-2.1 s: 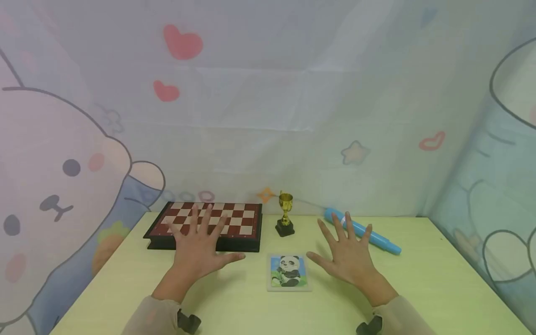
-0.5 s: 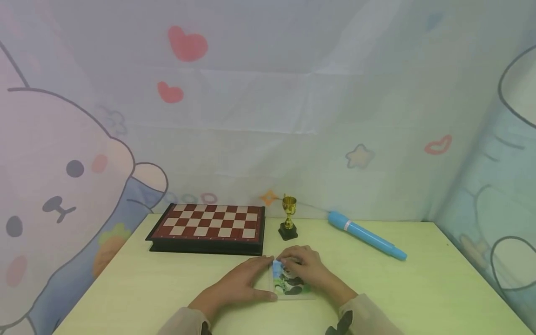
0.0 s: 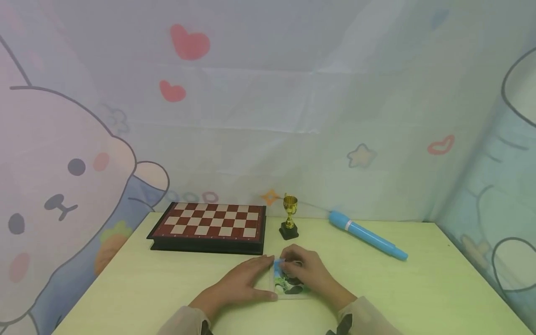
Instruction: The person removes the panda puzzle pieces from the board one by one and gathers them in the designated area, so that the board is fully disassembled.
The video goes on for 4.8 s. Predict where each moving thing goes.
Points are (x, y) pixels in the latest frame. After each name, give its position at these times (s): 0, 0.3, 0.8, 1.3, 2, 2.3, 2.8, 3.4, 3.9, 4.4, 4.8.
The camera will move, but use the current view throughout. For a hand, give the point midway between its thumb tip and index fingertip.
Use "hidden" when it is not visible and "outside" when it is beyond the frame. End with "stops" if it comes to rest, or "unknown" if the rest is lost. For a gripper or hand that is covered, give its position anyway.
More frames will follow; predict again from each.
blue sky corner puzzle piece: (278, 265) (286, 260) (280, 266) (296, 252) (319, 261) stops
right hand: (279, 254) (284, 251) (279, 255) (294, 244) (313, 250) (313, 250) (311, 247) (279, 256) stops

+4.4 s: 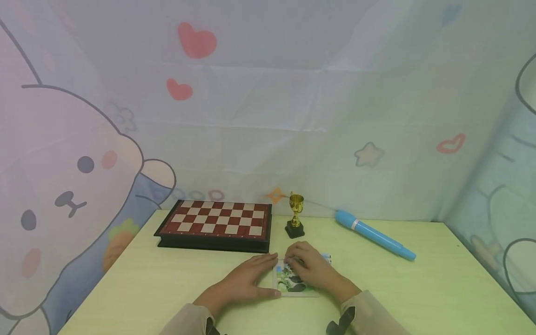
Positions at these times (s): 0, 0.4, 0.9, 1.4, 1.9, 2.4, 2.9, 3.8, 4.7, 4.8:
panda face puzzle piece: (290, 264) (290, 265) (292, 263) (292, 263) (292, 263) (294, 263) (298, 254) (339, 257) stops
right hand: (284, 255) (284, 254) (284, 254) (284, 256) (284, 255) (286, 258) (293, 247) (331, 246) stops

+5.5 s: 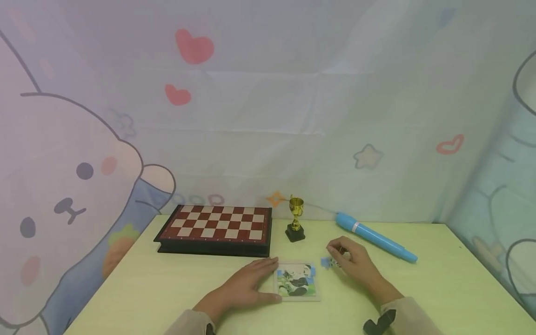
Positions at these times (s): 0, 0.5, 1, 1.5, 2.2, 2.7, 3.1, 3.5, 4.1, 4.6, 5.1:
panda ear corner puzzle piece: (310, 269) (310, 268) (311, 267) (310, 267) (311, 266) (310, 266) (310, 264) (314, 258) (352, 258) (361, 263) (356, 264)
right hand: (323, 245) (286, 254) (302, 260) (301, 261) (303, 260) (302, 259) (302, 259) (305, 253) (341, 244) (350, 250) (346, 253)

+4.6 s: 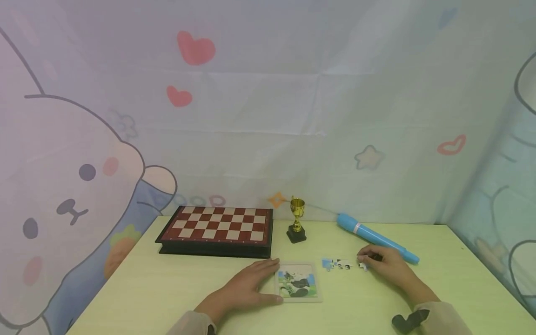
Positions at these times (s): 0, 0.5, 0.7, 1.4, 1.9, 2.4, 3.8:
right hand: (351, 251) (347, 254) (347, 253) (347, 253) (322, 252) (279, 268) (281, 270)

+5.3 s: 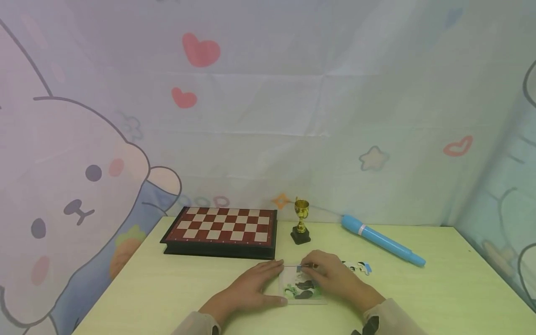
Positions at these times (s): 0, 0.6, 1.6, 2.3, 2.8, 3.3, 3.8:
blue and green bamboo puzzle piece: (303, 271) (339, 273) (335, 279) hidden hidden hidden hidden
right hand: (298, 262) (328, 263) (327, 269) (321, 266) (302, 269) (293, 269) (295, 271)

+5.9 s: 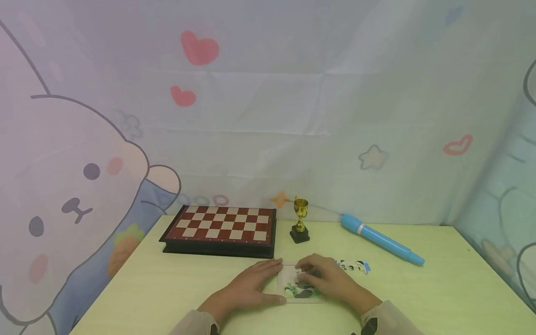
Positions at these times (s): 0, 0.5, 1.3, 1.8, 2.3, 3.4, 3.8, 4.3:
black and white panda body puzzle piece: (301, 275) (309, 275) (355, 275) (352, 278) (351, 278) hidden hidden hidden
right hand: (294, 266) (301, 260) (346, 261) (343, 264) (342, 266) (332, 267) (314, 268) (308, 269)

